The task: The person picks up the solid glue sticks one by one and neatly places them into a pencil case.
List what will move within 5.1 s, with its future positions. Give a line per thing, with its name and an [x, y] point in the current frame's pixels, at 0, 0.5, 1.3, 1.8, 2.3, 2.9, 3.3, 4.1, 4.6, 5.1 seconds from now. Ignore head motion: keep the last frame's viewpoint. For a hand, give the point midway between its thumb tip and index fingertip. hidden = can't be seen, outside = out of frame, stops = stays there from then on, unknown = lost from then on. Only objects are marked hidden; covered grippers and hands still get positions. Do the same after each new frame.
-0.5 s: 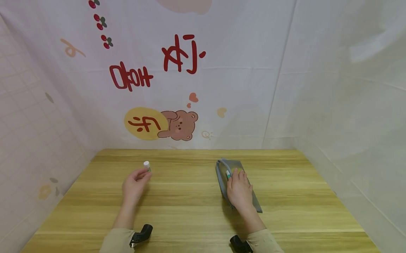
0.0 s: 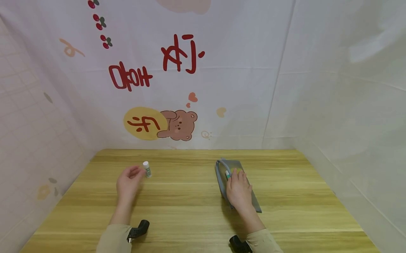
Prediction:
white and green glue stick: [147, 169] [147, 169] [148, 169] [148, 169] [148, 169] [153, 171] [162, 172] [184, 175] [197, 176] [206, 177]
left hand: [140, 169] [142, 165] [146, 165] [145, 167] [147, 168] [152, 169] [161, 170] [184, 172] [197, 172] [207, 173]

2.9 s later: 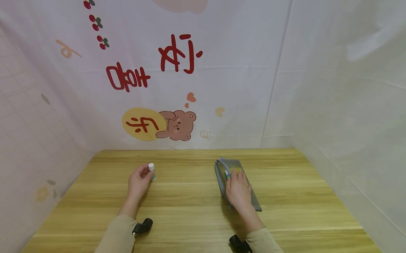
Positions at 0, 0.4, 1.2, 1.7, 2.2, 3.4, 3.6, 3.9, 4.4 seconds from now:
white and green glue stick: [152, 171] [161, 173] [183, 176] [196, 176] [205, 177] [221, 179] [222, 180] [225, 178] [225, 176]
left hand: [151, 170] [160, 171] [183, 172] [196, 173] [206, 173] [222, 175] [223, 176] [222, 175] [218, 175]

